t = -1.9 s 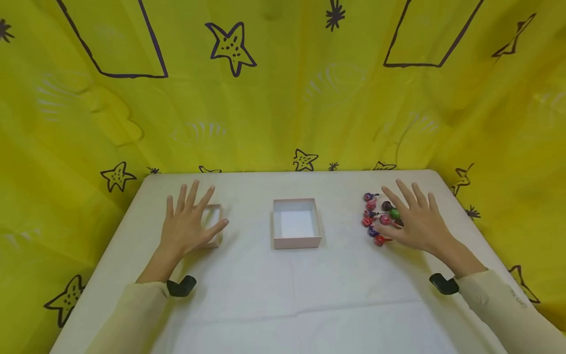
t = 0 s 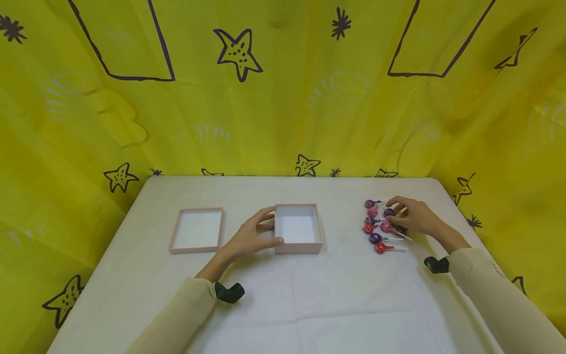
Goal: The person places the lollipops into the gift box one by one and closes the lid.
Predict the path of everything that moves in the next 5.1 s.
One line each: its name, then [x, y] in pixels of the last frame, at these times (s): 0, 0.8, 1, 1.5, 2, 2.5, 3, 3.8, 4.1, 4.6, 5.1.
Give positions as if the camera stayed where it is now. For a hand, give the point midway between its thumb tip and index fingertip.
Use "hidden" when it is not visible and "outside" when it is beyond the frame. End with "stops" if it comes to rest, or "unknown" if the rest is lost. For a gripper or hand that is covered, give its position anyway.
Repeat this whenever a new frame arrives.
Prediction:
purple lollipop: [389, 213] [388, 212] [389, 209] [388, 200] [363, 191] [325, 195] [294, 209] [281, 234] stops
right hand: [391, 214] [392, 214] [391, 213] [392, 203] [367, 195] [328, 199] [299, 213] [286, 236] [286, 240] stops

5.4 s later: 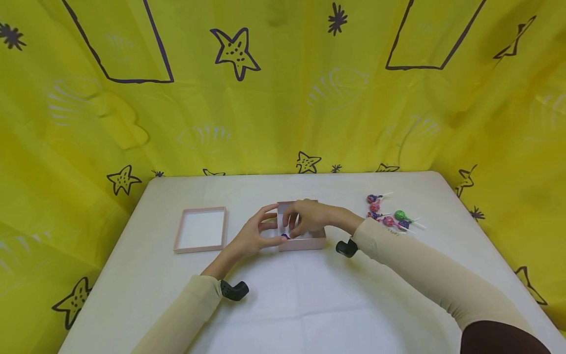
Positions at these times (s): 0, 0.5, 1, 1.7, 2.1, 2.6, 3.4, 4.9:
green lollipop: [400, 214] [400, 214] [400, 214] [400, 214] [400, 214] [400, 214] [398, 214] [398, 196]
right hand: [292, 233] [307, 215] [341, 206] [385, 201] [395, 203] [400, 210] [402, 216] [401, 198]

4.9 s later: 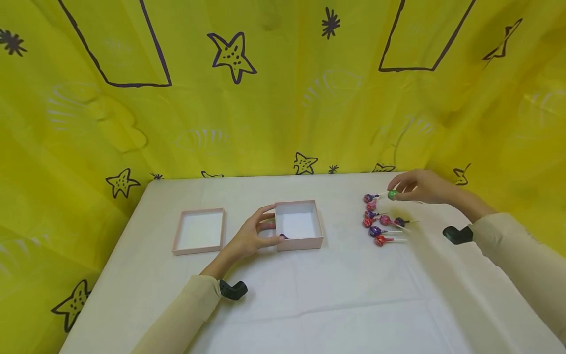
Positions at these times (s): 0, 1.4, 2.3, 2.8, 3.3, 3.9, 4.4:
green lollipop: [392, 195] [321, 177] [286, 210] [281, 223] [281, 229] stops
right hand: [396, 197] [325, 180] [291, 213] [287, 225] [285, 230] stops

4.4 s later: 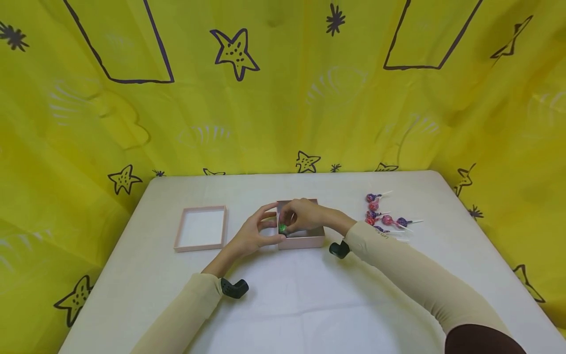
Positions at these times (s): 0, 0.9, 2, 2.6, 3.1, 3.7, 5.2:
purple lollipop: [370, 198] [370, 198] [370, 198] [370, 198] [370, 198] [370, 198] [323, 190]
right hand: [288, 230] [305, 211] [375, 198] [374, 199] [373, 199] [374, 199] [326, 193]

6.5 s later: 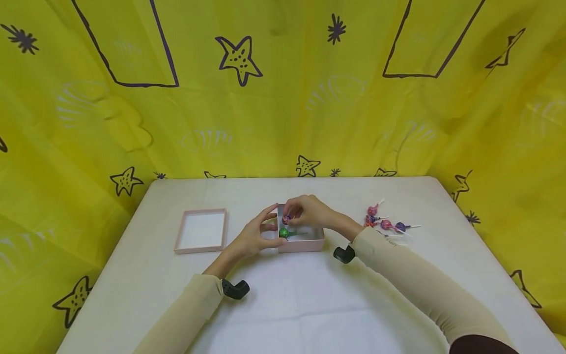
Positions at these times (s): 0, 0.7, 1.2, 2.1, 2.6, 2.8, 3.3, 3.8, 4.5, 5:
right hand: [290, 221] [286, 227] [286, 227] [286, 227] [289, 226] [292, 226] [303, 220] [335, 212] [370, 206] [378, 209]

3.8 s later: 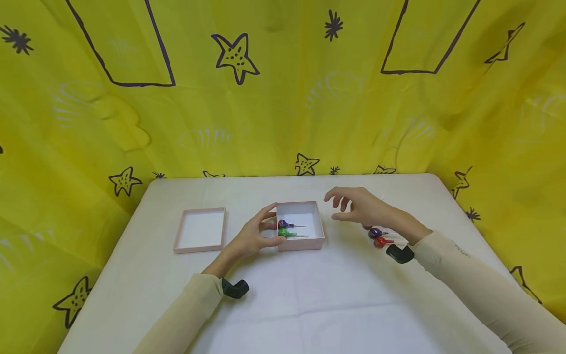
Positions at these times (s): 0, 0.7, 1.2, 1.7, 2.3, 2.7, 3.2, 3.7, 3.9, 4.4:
pink lollipop: [372, 208] [372, 208] [372, 208] [372, 209] [372, 209] [371, 208] [371, 205] [361, 196] [352, 192] [329, 185]
right hand: [334, 211] [369, 204] [378, 207] [378, 211] [377, 211] [377, 212] [374, 209] [365, 200] [356, 196] [334, 189]

